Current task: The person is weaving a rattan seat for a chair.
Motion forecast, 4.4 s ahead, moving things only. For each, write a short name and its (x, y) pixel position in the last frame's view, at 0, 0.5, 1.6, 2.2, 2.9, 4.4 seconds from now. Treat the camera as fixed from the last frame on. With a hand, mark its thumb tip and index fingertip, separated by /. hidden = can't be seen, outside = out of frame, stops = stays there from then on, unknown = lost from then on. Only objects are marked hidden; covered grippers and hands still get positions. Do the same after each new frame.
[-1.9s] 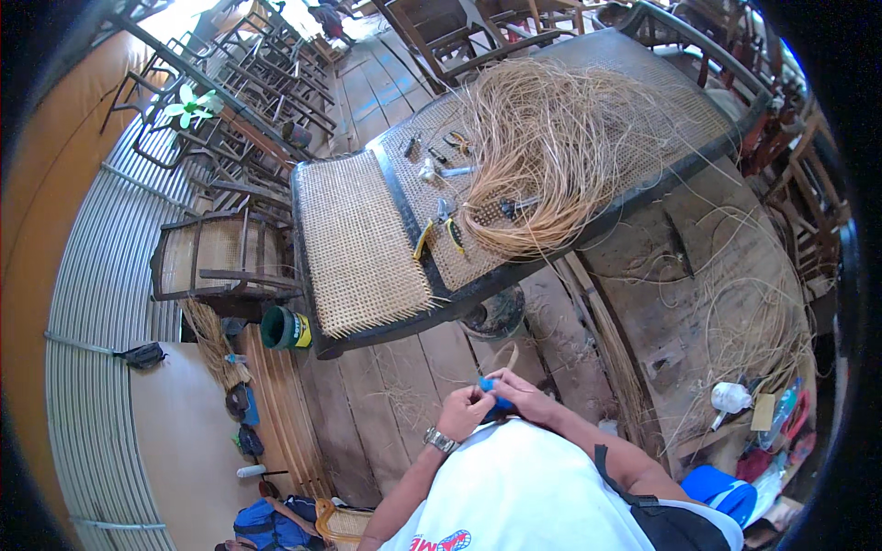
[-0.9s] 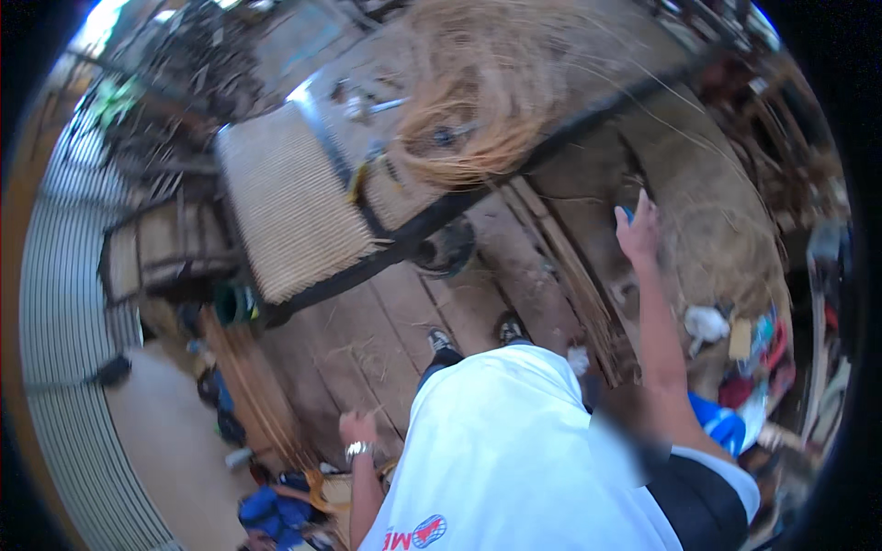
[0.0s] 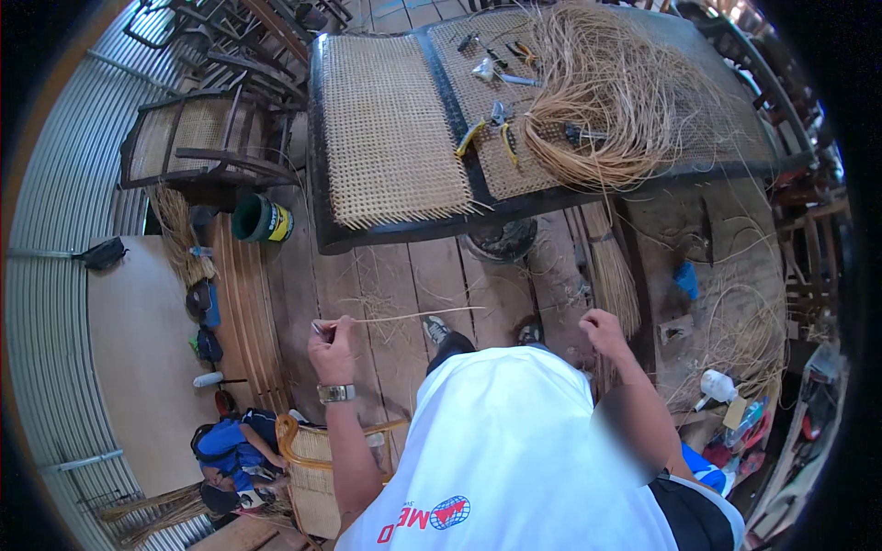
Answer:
single rattan strand: (411, 315) (363, 303) (232, 243) (236, 202) (273, 106) (454, 95)
small metal knife blade: (325, 328) (335, 305) (180, 261) (226, 198) (242, 96) hidden
left hand: (348, 317)/(342, 324) (353, 297)/(350, 297) (193, 250)/(194, 252) (235, 199)/(234, 199) (255, 93)/(255, 97) (357, 45)/(358, 64)
right hand: (579, 322)/(581, 321) (368, 304)/(368, 301) (267, 235)/(277, 235) (234, 205)/(241, 204) (287, 116)/(292, 119) (455, 96)/(460, 101)

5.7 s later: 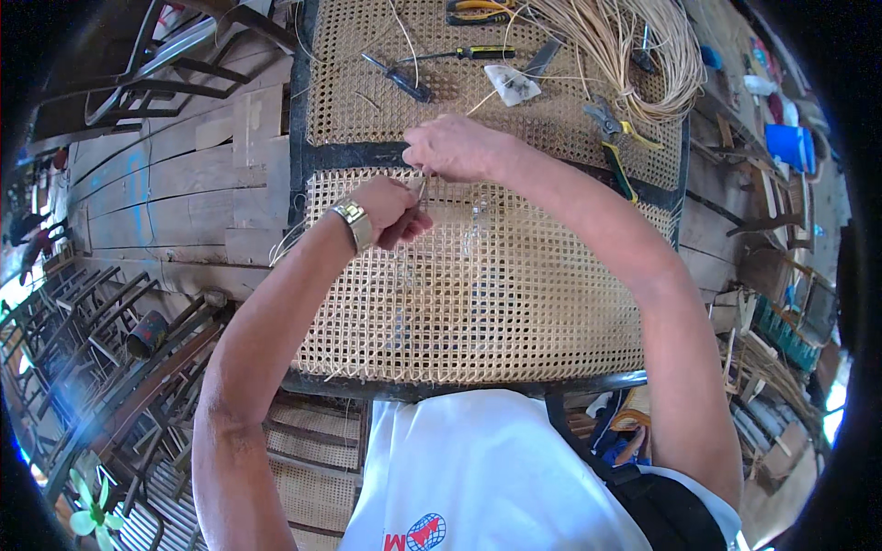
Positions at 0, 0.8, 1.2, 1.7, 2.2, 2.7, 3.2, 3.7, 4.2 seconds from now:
single rattan strand: (423, 186) (411, 185) (422, 176) (440, 127) (359, 226) (410, 187) (404, 196) (383, 215) (393, 198)
small metal knife blade: (412, 209) (388, 244) (408, 221) (400, 229) (392, 237) (384, 246) (379, 246) (374, 258) (368, 271)
left hand: (418, 188)/(421, 205) (398, 211)/(396, 223) (412, 205)/(408, 219) (416, 194)/(394, 219) (335, 247)/(314, 268) (399, 217)/(394, 230) (399, 206)/(400, 219) (322, 259)/(299, 272) (377, 227)/(376, 243)
right hand: (428, 161)/(430, 159) (414, 175)/(417, 169) (422, 160)/(425, 156) (425, 176)/(429, 174) (370, 205)/(365, 206) (414, 169)/(419, 171) (408, 182)/(412, 179) (416, 185)/(406, 185) (402, 182)/(402, 180)

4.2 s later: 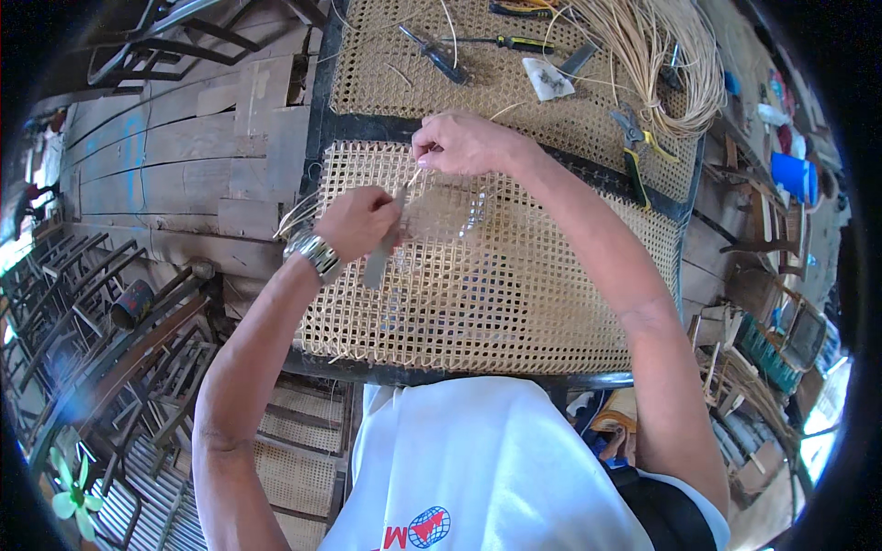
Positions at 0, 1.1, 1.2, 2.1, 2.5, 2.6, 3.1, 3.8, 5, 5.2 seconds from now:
single rattan strand: (415, 176) (426, 167) (426, 168) (401, 198) (390, 173) (402, 180) (414, 182) (416, 178) (381, 199) (341, 198)
small metal knife blade: (382, 249) hidden hidden hidden hidden (346, 229) (369, 228) (372, 236) (279, 255) (296, 216)
left hand: (396, 205)/(392, 221) (381, 203)/(355, 225) (353, 217)/(330, 237) (345, 256)/(330, 267) (352, 218)/(336, 232) (374, 216)/(363, 230) (390, 200)/(394, 221) (402, 209)/(402, 228) (304, 249)/(278, 264) (318, 221)/(304, 245)
right hand: (426, 161)/(424, 160) (439, 175)/(427, 169) (441, 176)/(430, 170) (426, 169)/(420, 170) (406, 172)/(408, 175) (424, 164)/(420, 167) (428, 163)/(430, 160) (427, 157)/(427, 154) (399, 184)/(399, 182) (359, 197)/(366, 201)

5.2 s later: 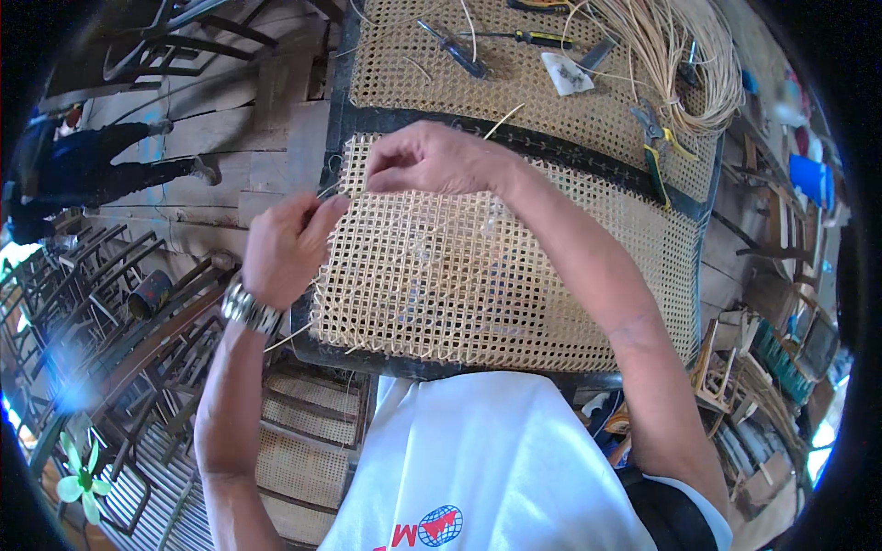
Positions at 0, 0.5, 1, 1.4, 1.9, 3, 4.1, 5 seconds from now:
single rattan strand: (361, 190) (425, 176) (420, 179) (423, 181) (419, 186) (484, 141) (488, 145) (521, 128)
small metal knife blade: (316, 207) (380, 236) (392, 232) (389, 227) hidden (394, 198) (357, 189) (466, 137)
left hand: (338, 212)/(323, 235) (409, 205)/(403, 221) (414, 199)/(410, 211) (413, 201)/(408, 220) (413, 194)/(396, 221) (406, 205)/(378, 212) (379, 192)/(360, 198) (472, 142)/(466, 138)
right hand: (378, 189)/(386, 193) (436, 161)/(442, 158) (429, 166)/(430, 160) (430, 169)/(426, 162) (427, 189)/(426, 177) (508, 127)/(499, 121) (501, 140)/(508, 142) (538, 138)/(537, 134)

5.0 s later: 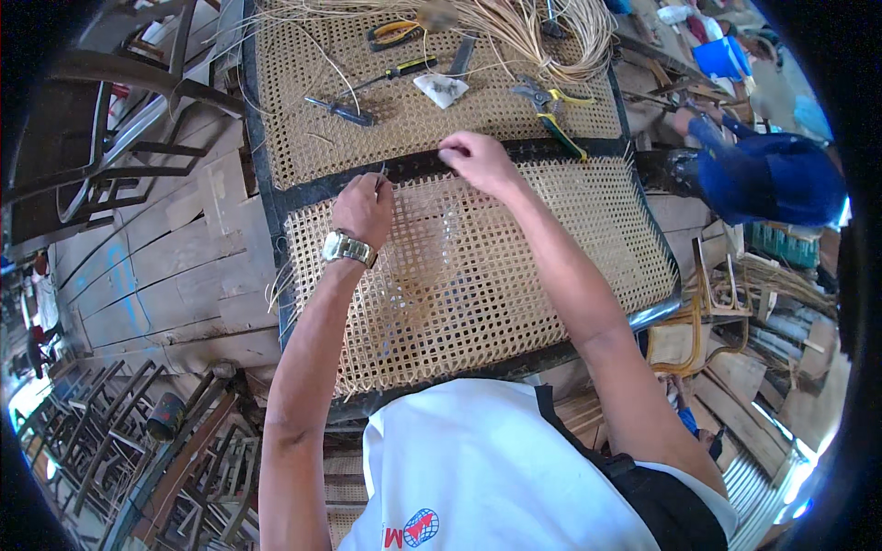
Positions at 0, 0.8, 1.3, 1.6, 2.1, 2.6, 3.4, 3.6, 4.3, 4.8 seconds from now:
single rattan strand: (425, 153) (379, 187) (387, 184) (392, 183) (390, 220) (379, 230) (347, 236) (350, 229) (348, 232) (353, 242)
small metal knife blade: (380, 180) hidden hidden (329, 268) (323, 289) (319, 289) (256, 329) (302, 327) (341, 290) (300, 331)
left hand: (387, 182)/(381, 182) (373, 202)/(360, 186) (336, 261)/(316, 273) (349, 264)/(327, 283) (338, 280)/(322, 300) (336, 283)/(323, 299) (261, 342)/(262, 349) (301, 305)/(311, 308) (351, 263)/(353, 276) (355, 248)/(340, 279)
right hand: (441, 155)/(441, 151) (393, 176)/(401, 178) (395, 187)/(405, 188) (407, 181)/(404, 178) (408, 189)/(406, 175) (399, 206)/(404, 188) (312, 236)/(315, 242) (359, 214)/(362, 211) (353, 215)/(354, 210) (364, 237)/(360, 231)

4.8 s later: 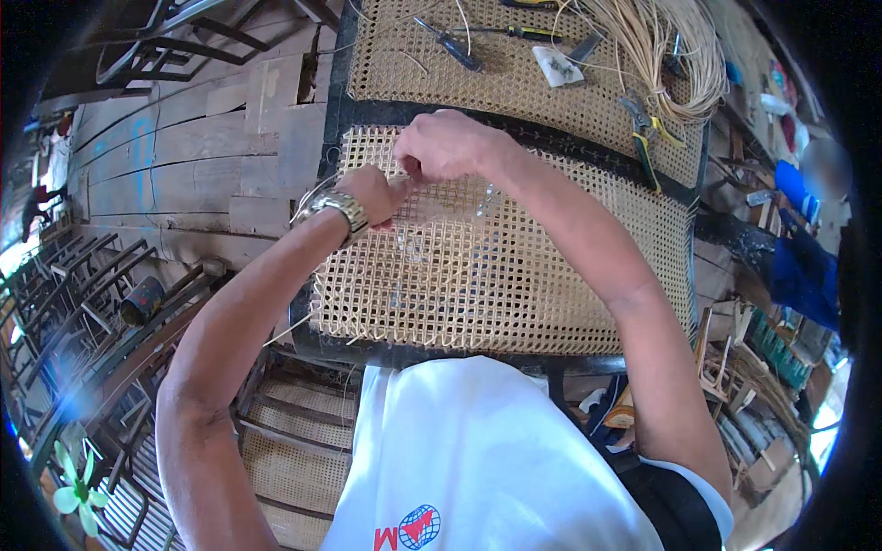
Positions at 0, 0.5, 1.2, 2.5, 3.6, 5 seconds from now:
single rattan strand: (409, 179) (354, 211) (403, 182) (310, 229) (391, 193) (378, 198)
small metal knife blade: (325, 253) (260, 291) (362, 240) (244, 262) (366, 252) (345, 259)
left hand: (409, 186)/(381, 212) (279, 276)/(257, 290) (383, 211)/(377, 229) (271, 255)/(245, 275) (384, 208)/(380, 229) (370, 224)/(360, 248)
right hand: (424, 178)/(422, 170) (385, 186)/(396, 186) (408, 163)/(414, 161) (351, 201)/(349, 199) (392, 183)/(394, 176) (391, 182)/(393, 179)

